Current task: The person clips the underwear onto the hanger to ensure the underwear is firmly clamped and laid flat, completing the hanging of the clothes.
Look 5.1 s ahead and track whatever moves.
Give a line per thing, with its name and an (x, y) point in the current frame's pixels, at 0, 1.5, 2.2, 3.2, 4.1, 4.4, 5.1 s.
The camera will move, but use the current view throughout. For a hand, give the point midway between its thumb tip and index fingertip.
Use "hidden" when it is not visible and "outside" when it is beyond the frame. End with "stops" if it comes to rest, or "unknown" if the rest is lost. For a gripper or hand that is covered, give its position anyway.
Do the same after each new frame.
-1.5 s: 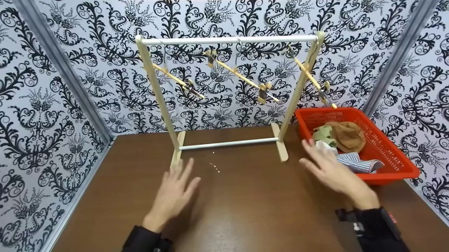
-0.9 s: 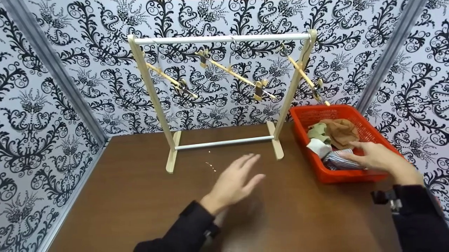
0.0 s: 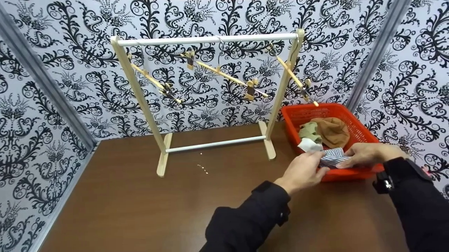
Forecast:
striped boxer shorts: (334, 158) (306, 130) (280, 139) (227, 169) (218, 176) (216, 177) (223, 173)
left hand: (330, 163) (295, 134) (260, 153) (191, 155) (179, 156) (176, 155) (171, 159)
right hand: (344, 170) (310, 106) (295, 116) (272, 145) (258, 161) (261, 161) (272, 150)

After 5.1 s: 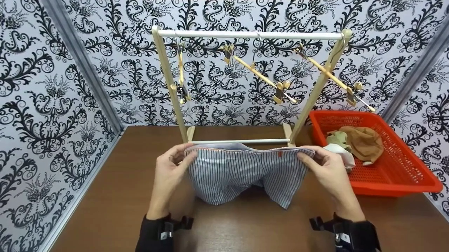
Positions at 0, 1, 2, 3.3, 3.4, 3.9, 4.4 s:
striped boxer shorts: (248, 172) (255, 184) (246, 192) stops
left hand: (196, 151) (193, 153) (204, 163) (222, 191) (223, 195) (226, 200) (227, 200)
right hand: (300, 154) (319, 152) (289, 164) (268, 191) (267, 194) (266, 196) (270, 199)

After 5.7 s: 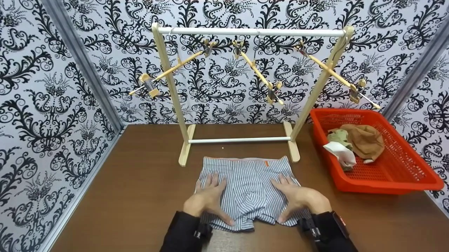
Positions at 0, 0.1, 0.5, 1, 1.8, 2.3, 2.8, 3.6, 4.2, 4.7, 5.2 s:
striped boxer shorts: (248, 192) (248, 192) (248, 192) (249, 192) (251, 190) (302, 198) stops
left hand: (231, 201) (231, 201) (231, 200) (233, 203) (233, 202) (235, 198) (260, 160) (306, 100) (331, 70) (335, 70) (334, 66)
right hand: (276, 202) (277, 202) (277, 198) (271, 204) (269, 203) (269, 195) (341, 134) (369, 98) (367, 94) (361, 96) (352, 99)

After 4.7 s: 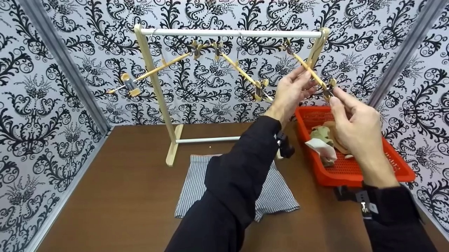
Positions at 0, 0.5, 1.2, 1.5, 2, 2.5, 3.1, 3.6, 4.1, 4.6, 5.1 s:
wooden clip hanger: (311, 71) (308, 70) (300, 76) (292, 93) (274, 118) (250, 124) (240, 131) (236, 134) (235, 140) (236, 148) (235, 151)
left hand: (312, 70) (310, 66) (306, 80) (298, 95) (278, 119) (255, 126) (205, 133) (196, 131) (200, 138) (202, 149) (203, 152)
right hand: (333, 95) (325, 98) (316, 111) (308, 125) (288, 139) (283, 133) (272, 132) (268, 132) (265, 137) (263, 143) (264, 146)

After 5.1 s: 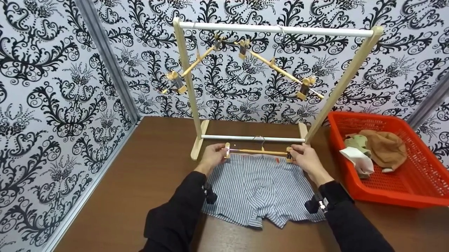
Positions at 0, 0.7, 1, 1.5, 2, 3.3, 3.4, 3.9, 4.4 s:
left hand: (228, 150) (228, 152) (228, 153) (226, 155) (227, 154) (222, 159) stops
right hand: (292, 149) (289, 155) (287, 157) (288, 158) (287, 159) (239, 149) (236, 148) (228, 151) (227, 153)

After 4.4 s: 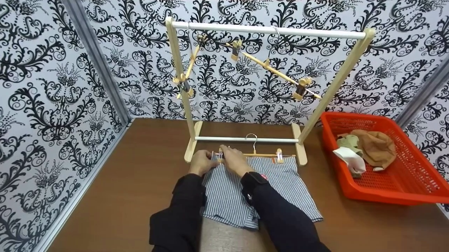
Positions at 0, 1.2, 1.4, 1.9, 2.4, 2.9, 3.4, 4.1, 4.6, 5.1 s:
striped boxer shorts: (241, 192) (248, 192) (248, 192) (249, 192) (247, 192) (248, 192) (245, 192) (246, 193) (247, 191) (253, 192)
left hand: (217, 164) (218, 157) (218, 159) (220, 159) (219, 159) (218, 156) (217, 154) (216, 155) (215, 150) (225, 140)
right hand: (221, 155) (222, 146) (223, 146) (225, 145) (222, 147) (220, 148) (218, 148) (219, 150) (247, 145) (282, 143)

